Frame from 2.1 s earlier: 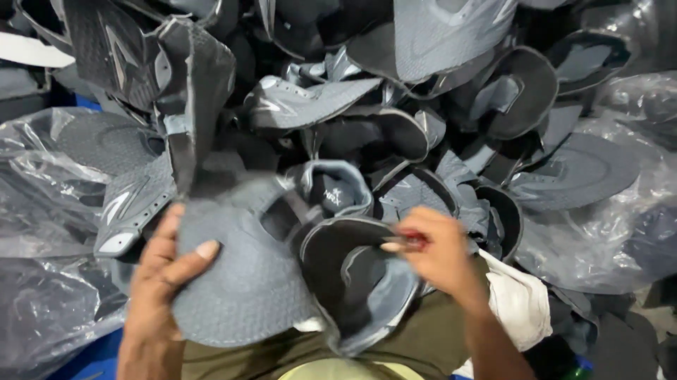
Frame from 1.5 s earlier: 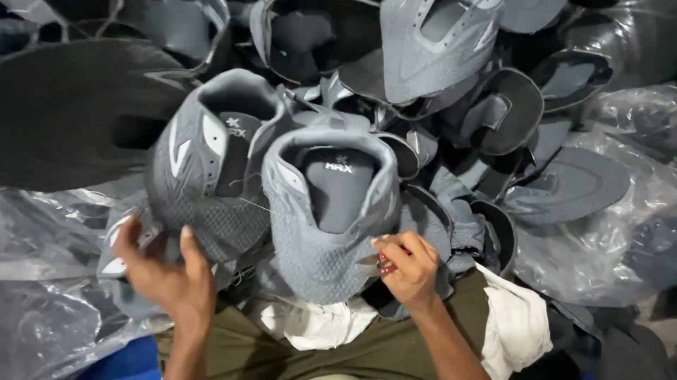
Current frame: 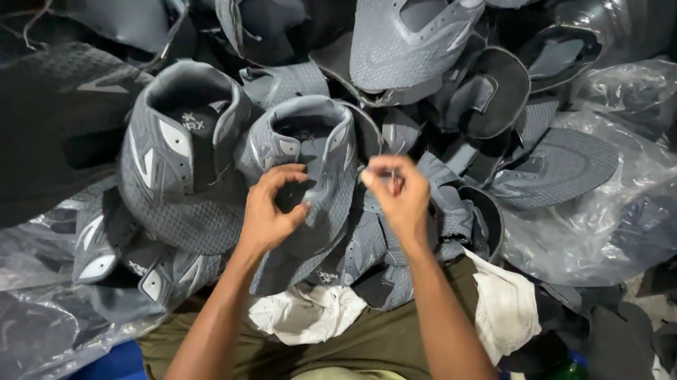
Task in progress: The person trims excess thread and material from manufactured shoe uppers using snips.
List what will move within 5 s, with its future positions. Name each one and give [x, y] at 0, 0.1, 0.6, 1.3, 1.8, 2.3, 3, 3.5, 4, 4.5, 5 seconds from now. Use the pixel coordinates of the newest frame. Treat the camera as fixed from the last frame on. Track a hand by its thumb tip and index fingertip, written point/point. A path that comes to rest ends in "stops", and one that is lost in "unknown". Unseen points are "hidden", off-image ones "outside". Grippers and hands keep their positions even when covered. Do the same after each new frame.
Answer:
red-handled thread snips: [392, 183] [385, 208] [352, 212] [344, 212] [328, 212] [340, 210] [337, 206] [338, 216] [328, 222] [336, 213] [322, 211]
grey knit shoe upper: [304, 179] [304, 181] [305, 178] [307, 185] [302, 187] [310, 195] [315, 190] [316, 192] [311, 197] [308, 201] [316, 204]
left hand: [310, 206]/[307, 175] [327, 206]/[316, 182] [303, 186]/[300, 186] [260, 195]/[262, 190] [285, 203]/[280, 205] [268, 213]/[267, 217] [294, 208]/[310, 174] [304, 216]/[305, 207] [310, 208]/[315, 212] [297, 215]/[304, 218] [291, 230]/[288, 218]
right hand: [359, 182]/[368, 164] [364, 205]/[372, 196] [346, 220]/[355, 199] [340, 220]/[351, 203] [323, 221]/[333, 204] [335, 218]/[342, 205] [319, 199]/[320, 199] [321, 207]/[325, 208] [317, 214]/[321, 211] [337, 224]/[342, 198] [331, 220]/[328, 204]

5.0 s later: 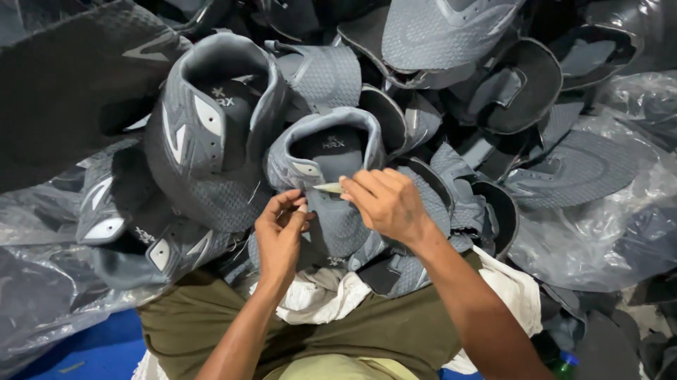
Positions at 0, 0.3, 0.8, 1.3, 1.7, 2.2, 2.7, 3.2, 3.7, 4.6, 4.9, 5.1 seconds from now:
red-handled thread snips: [336, 188] [369, 213] [361, 248] [358, 211] [366, 208] [364, 199] [380, 233] [342, 221] [346, 206] [454, 209] [471, 245] [390, 261]
grey knit shoe upper: [328, 182] [333, 189] [375, 176] [374, 175] [374, 177] [373, 177] [351, 172] [347, 171] [346, 172] [350, 178] [383, 196] [390, 171]
left hand: [301, 206]/[298, 194] [301, 204]/[292, 180] [340, 190]/[335, 184] [334, 194]/[331, 188] [335, 195]/[332, 187] [336, 197]/[333, 189] [321, 208]/[312, 200] [315, 207]/[308, 197] [317, 211]/[309, 202] [316, 208]/[309, 200] [317, 221]/[304, 192] [330, 240]/[302, 174]
right hand: [344, 198]/[343, 181] [365, 223]/[374, 201] [363, 237]/[355, 238] [354, 214]/[355, 232] [364, 219]/[361, 236] [368, 208]/[362, 225] [387, 238]/[377, 243] [344, 227]/[345, 242] [348, 217]/[349, 238] [425, 221]/[427, 215] [426, 245]/[437, 229] [372, 248]/[387, 245]

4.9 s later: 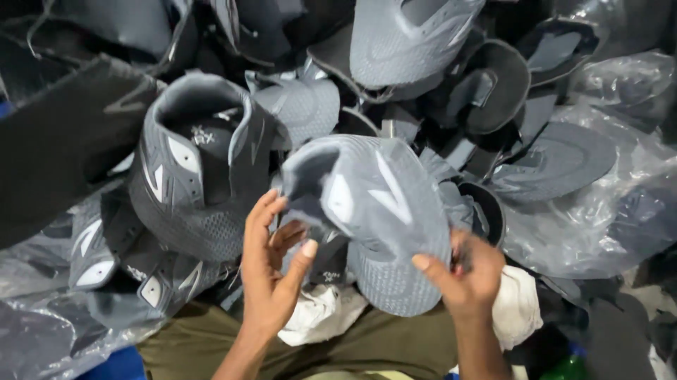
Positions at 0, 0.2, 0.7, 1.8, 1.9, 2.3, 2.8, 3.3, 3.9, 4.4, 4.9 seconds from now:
red-handled thread snips: [463, 256] [385, 280] [394, 268] [425, 251] [424, 242] [433, 216] [382, 166] [404, 188] [359, 205] [399, 163] [365, 167]
grey knit shoe upper: [372, 216] [377, 191] [375, 230] [385, 235] [384, 235] [335, 181] [334, 179] [329, 163] [292, 164] [288, 165] [328, 163]
left hand: [310, 246]/[295, 220] [324, 265]/[293, 202] [356, 242]/[321, 189] [373, 246]/[345, 210] [371, 244]/[345, 208] [330, 169]/[310, 143] [338, 167]/[296, 133] [355, 221]/[336, 161] [306, 214]/[305, 185] [210, 154]/[213, 146] [263, 143]/[259, 146]
right hand: [420, 259]/[429, 243] [367, 267]/[381, 264] [373, 281]/[383, 270] [414, 251]/[434, 250] [413, 248]/[430, 250] [402, 222]/[410, 199] [366, 168]/[377, 174] [379, 188]/[376, 200] [321, 195]/[325, 204] [338, 158]/[336, 159] [339, 181]/[346, 169]

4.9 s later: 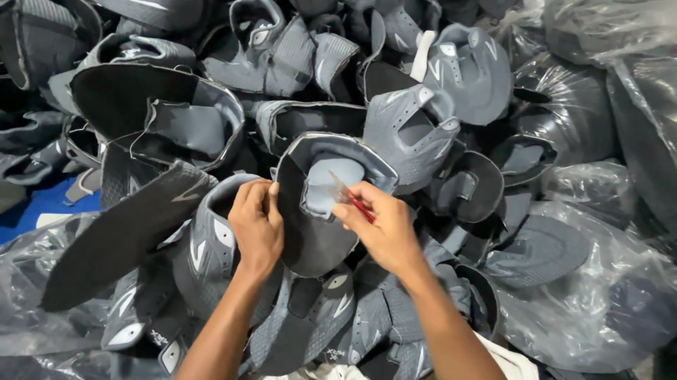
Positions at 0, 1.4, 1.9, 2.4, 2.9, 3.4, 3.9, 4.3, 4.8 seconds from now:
red-handled thread snips: [354, 202] [326, 209] [315, 203] [325, 206] [391, 228] [380, 260] [347, 278] [330, 289] [334, 298]
grey knit shoe upper: [326, 201] [333, 182] [330, 181] [334, 180] [321, 194] [316, 234] [321, 239] [320, 245] [323, 247]
left hand: [276, 185]/[273, 187] [284, 191]/[297, 203] [285, 194]/[296, 206] [280, 196]/[290, 211] [265, 211]/[274, 226] [272, 236]/[282, 247] [269, 262]/[278, 271] [297, 279]/[294, 275] [310, 280]/[311, 294]
right hand: [335, 212]/[340, 205] [323, 223]/[343, 218] [318, 214]/[334, 213] [322, 217]/[342, 209] [359, 241]/[378, 230] [364, 260]/[363, 266] [333, 278]/[324, 276] [313, 290]/[318, 280] [314, 296]/[316, 295]

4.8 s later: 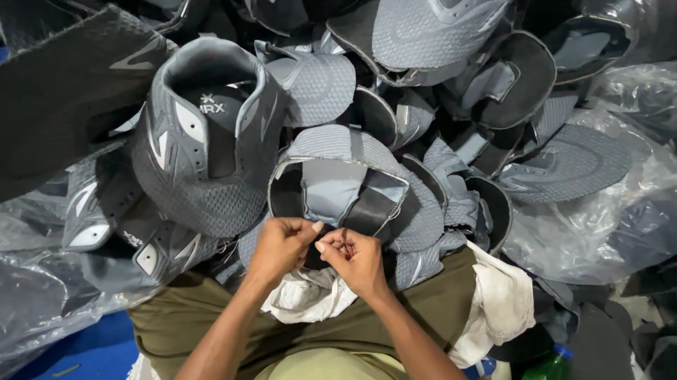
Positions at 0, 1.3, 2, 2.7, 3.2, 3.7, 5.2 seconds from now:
red-handled thread snips: [345, 248] [350, 231] [351, 237] [332, 226] [337, 232] [344, 233] [413, 227]
grey knit shoe upper: [336, 192] [337, 190] [337, 190] [336, 193] [334, 191] [332, 191] [339, 207]
left hand: [318, 225]/[318, 240] [322, 224]/[324, 234] [313, 223]/[318, 234] [314, 231]/[316, 241] [255, 244]/[261, 247] [298, 235]/[299, 216] [357, 171]/[360, 161]
right hand: [323, 244]/[324, 242] [343, 241]/[359, 228] [343, 245]/[359, 232] [331, 237]/[343, 229] [330, 242]/[344, 229] [334, 241]/[350, 228] [391, 221]/[403, 206]

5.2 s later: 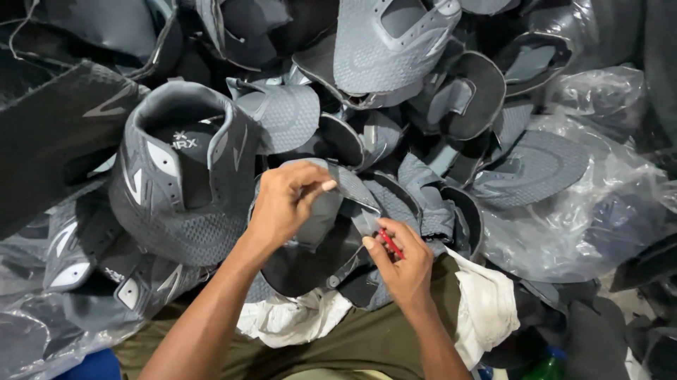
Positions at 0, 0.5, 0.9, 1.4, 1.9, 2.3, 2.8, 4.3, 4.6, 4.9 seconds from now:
red-handled thread snips: [388, 242] [389, 225] [397, 222] [425, 215] [472, 210] [407, 202] [402, 221] [382, 252] [377, 250] [386, 282]
grey knit shoe upper: [317, 227] [311, 223] [319, 220] [315, 229] [303, 225] [309, 239] [308, 237] [316, 232] [317, 233] [312, 231]
left hand: [330, 192]/[333, 183] [177, 167]/[186, 167] [217, 254]/[211, 250] [293, 265]/[290, 245] [284, 271]/[277, 246] [283, 261]/[266, 244] [373, 241]/[364, 222] [361, 230]/[353, 236] [357, 228]/[352, 234] [338, 210]/[338, 208]
right hand: [367, 237]/[378, 222] [364, 226]/[380, 218] [379, 221]/[383, 224] [395, 215]/[400, 221] [446, 202]/[437, 214] [386, 202]/[383, 213] [382, 213]/[379, 222] [374, 257]/[384, 250] [371, 254]/[380, 250] [387, 257]/[374, 263]

